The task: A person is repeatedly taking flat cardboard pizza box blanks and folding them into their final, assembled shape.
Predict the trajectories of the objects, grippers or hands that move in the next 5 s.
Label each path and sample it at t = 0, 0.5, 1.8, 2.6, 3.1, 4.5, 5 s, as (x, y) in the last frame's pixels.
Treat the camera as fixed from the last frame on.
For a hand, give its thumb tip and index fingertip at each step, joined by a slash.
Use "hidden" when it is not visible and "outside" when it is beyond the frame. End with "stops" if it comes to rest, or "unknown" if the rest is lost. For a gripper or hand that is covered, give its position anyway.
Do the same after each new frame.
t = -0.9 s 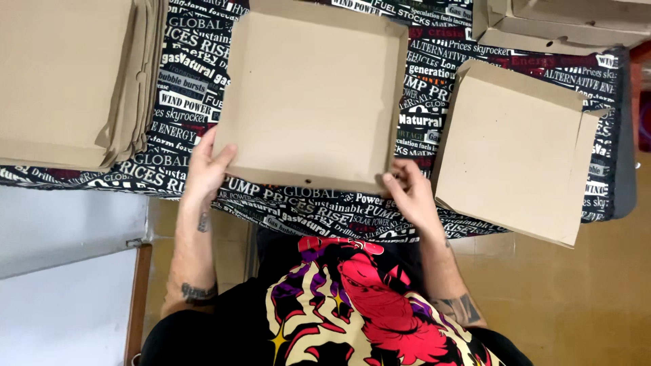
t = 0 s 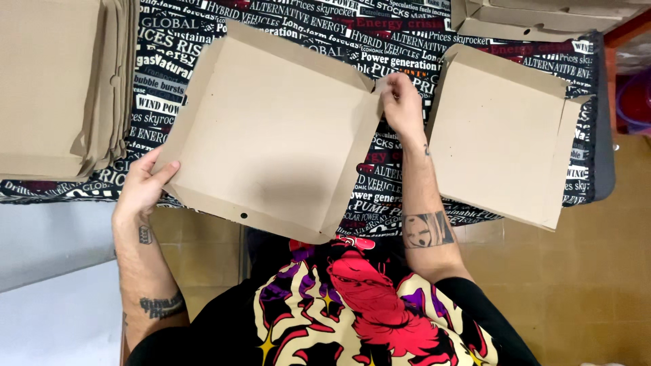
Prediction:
brown cardboard pizza box blank: (273, 132) (10, 74) outside (52, 82) (52, 82) (52, 82) hidden
brown cardboard pizza box blank: (503, 135) (503, 135) (493, 128) (372, 108) (366, 101) (160, 53) (2, 94)
left hand: (179, 162)/(174, 143) (20, 164)/outside (68, 170)/(7, 175) (287, 179)/(278, 136) (291, 161)/(284, 133) (114, 133)/(73, 101) (72, 162)/(32, 160)
right hand: (385, 92)/(383, 81) (445, 150)/(453, 133) (548, 196)/(550, 209) (442, 158)/(444, 147) (435, 152)/(437, 134) (414, 157)/(414, 130) (408, 158)/(403, 141)

